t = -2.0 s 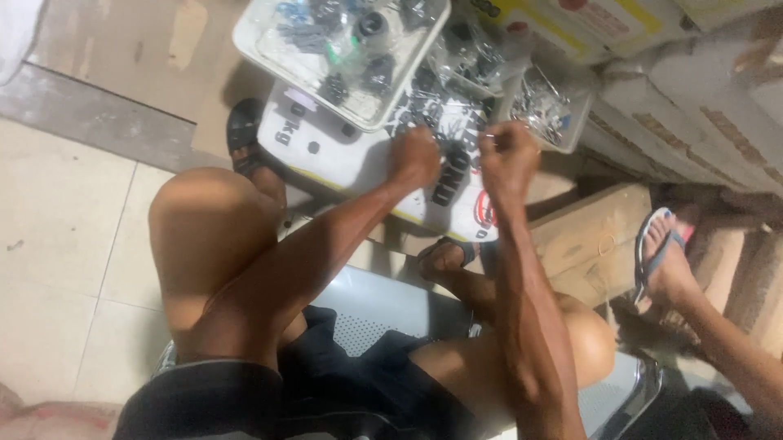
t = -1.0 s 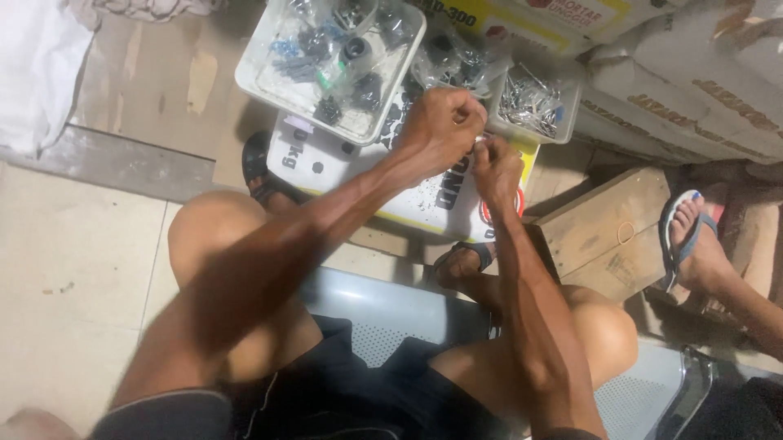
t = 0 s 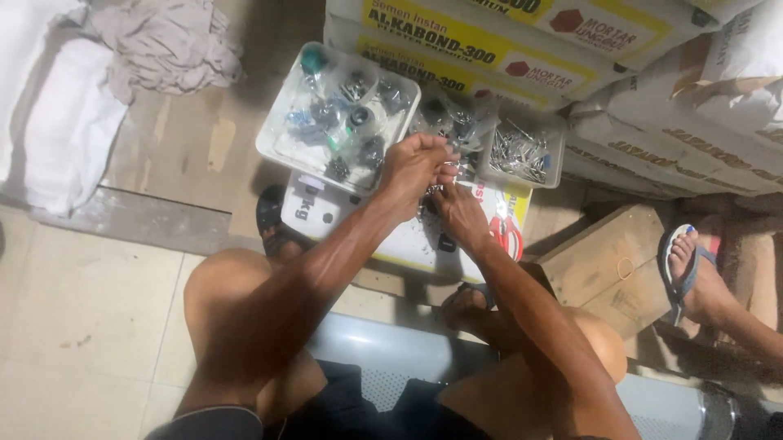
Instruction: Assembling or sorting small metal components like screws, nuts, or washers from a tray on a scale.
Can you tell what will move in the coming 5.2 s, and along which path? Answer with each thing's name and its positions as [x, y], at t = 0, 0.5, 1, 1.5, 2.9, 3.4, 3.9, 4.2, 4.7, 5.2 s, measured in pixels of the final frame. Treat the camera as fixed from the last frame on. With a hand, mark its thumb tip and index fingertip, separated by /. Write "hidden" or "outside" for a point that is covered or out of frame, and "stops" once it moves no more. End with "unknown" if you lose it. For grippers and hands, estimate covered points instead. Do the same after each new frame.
small metal screw: hidden [452, 167] [467, 143] [479, 146] hidden hidden hidden hidden hidden hidden
small metal screw: hidden hidden hidden hidden hidden hidden [462, 170] [445, 152] [450, 153] [469, 154]
left hand: [444, 152]/[443, 144] [447, 148]/[445, 139] [456, 135]/[454, 129] [468, 148]/[477, 143] [451, 198]/[453, 194] [443, 205]/[441, 202] [456, 176]/[456, 165] [434, 144]/[433, 135] [436, 144]/[439, 137] [457, 157]/[467, 153]
right hand: [444, 204]/[438, 200] [457, 184]/[456, 179] [483, 164]/[475, 146] [486, 150]/[495, 133] [475, 174]/[469, 168] [514, 156]/[510, 148] [499, 172]/[497, 161] [460, 164]/[455, 149] [465, 160]/[459, 149] [473, 157]/[473, 144]

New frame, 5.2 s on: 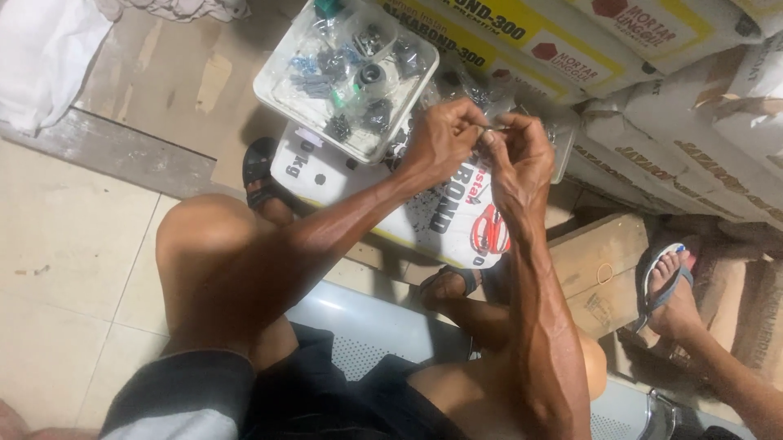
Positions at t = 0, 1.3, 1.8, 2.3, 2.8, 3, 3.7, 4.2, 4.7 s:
left hand: [474, 130]/[486, 127] [466, 153]/[464, 151] [455, 119]/[458, 125] [455, 115]/[463, 115] [473, 122]/[474, 120] [471, 120]/[475, 125] [476, 146]/[481, 153] [482, 125]/[480, 126] [443, 180]/[436, 175]
right hand: [493, 130]/[494, 117] [460, 175]/[458, 161] [443, 174]/[448, 174] [459, 163]/[455, 157] [504, 147]/[503, 141] [500, 146]/[499, 141] [487, 155]/[489, 148] [487, 187]/[491, 183] [445, 182]/[452, 170]

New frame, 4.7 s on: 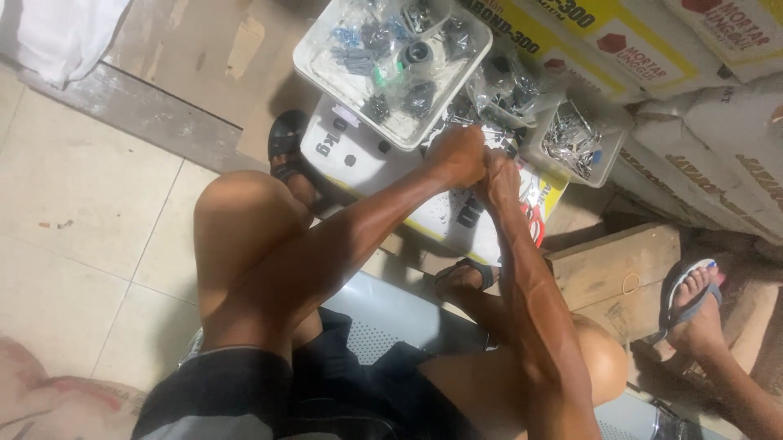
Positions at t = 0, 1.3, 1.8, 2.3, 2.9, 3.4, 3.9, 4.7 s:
small metal screw: hidden [551, 144] [560, 138] [571, 154] hidden hidden hidden hidden
left hand: [479, 171]/[472, 165] [517, 121]/[521, 117] [527, 118]/[532, 128] [543, 147]/[559, 156] [527, 117]/[525, 122] [526, 142]/[520, 149] [507, 160]/[498, 153] [470, 110]/[488, 117]
right hand: [476, 172]/[484, 159] [561, 150]/[557, 140] [556, 148]/[567, 135] [552, 155]/[572, 146] [523, 196]/[526, 199] [454, 170]/[458, 169] [481, 178]/[478, 176] [465, 154]/[465, 163]

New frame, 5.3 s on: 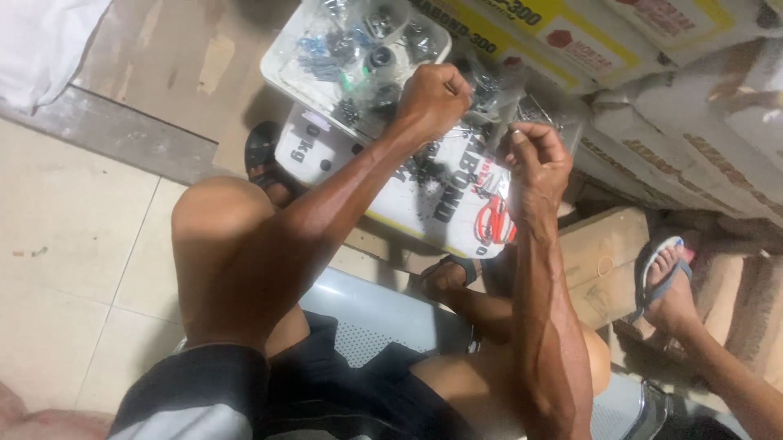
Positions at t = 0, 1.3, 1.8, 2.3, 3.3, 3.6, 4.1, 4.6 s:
left hand: [467, 102]/[469, 103] [491, 132]/[502, 137] [478, 98]/[480, 103] [459, 152]/[455, 158] [434, 172]/[434, 175] [441, 172]/[435, 176] [486, 141]/[490, 136] [485, 140]/[492, 144]
right hand: [515, 132]/[511, 130] [502, 136]/[507, 123] [480, 195]/[485, 191] [455, 149]/[459, 138] [516, 179]/[515, 174] [505, 175]/[505, 171] [506, 166]/[499, 169] [501, 162]/[494, 162]

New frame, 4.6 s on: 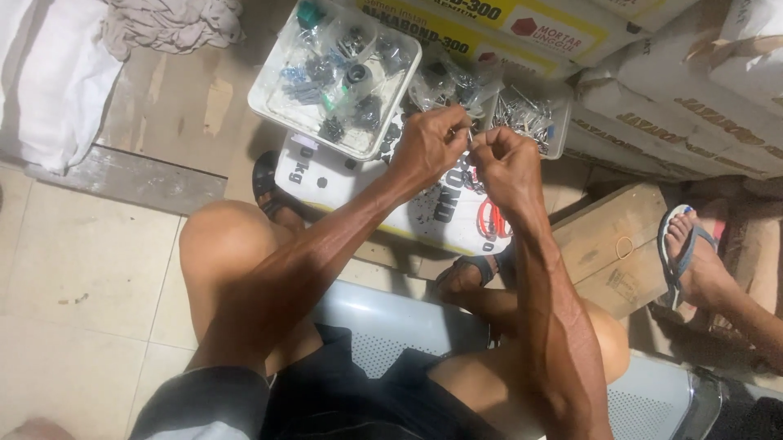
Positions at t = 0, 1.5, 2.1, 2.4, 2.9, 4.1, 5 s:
small metal screw: [470, 137] [483, 115] hidden hidden hidden hidden hidden
left hand: [462, 129]/[468, 132] [474, 107]/[479, 115] [423, 156]/[425, 158] [408, 166]/[410, 162] [411, 163]/[414, 165] [456, 118]/[460, 106] [475, 133]/[487, 127]
right hand: [478, 148]/[472, 149] [486, 130]/[491, 115] [481, 188]/[485, 175] [471, 179]/[472, 172] [429, 169]/[433, 152] [489, 144]/[484, 128] [489, 127]/[488, 124]

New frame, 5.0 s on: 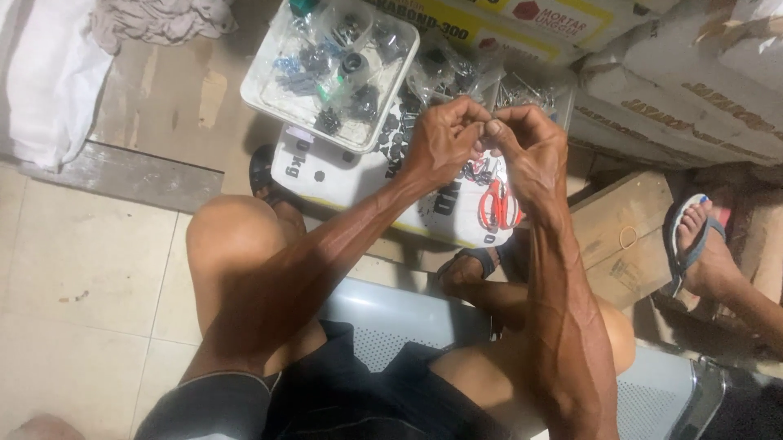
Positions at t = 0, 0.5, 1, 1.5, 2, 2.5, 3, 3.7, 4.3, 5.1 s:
left hand: [478, 126]/[490, 119] [475, 86]/[474, 99] [457, 53]/[463, 60] [469, 117]/[464, 118] [442, 54]/[441, 55] [442, 60]/[441, 49] [467, 106]/[469, 96] [468, 118]/[476, 117] [467, 119]/[474, 120] [466, 110]/[471, 115]
right hand: [493, 120]/[492, 116] [490, 157]/[482, 169] [433, 170]/[438, 180] [470, 114]/[467, 116] [436, 124]/[449, 112] [449, 103]/[445, 90] [483, 124]/[477, 123] [492, 134]/[486, 132] [495, 127]/[484, 129] [477, 120]/[477, 116]

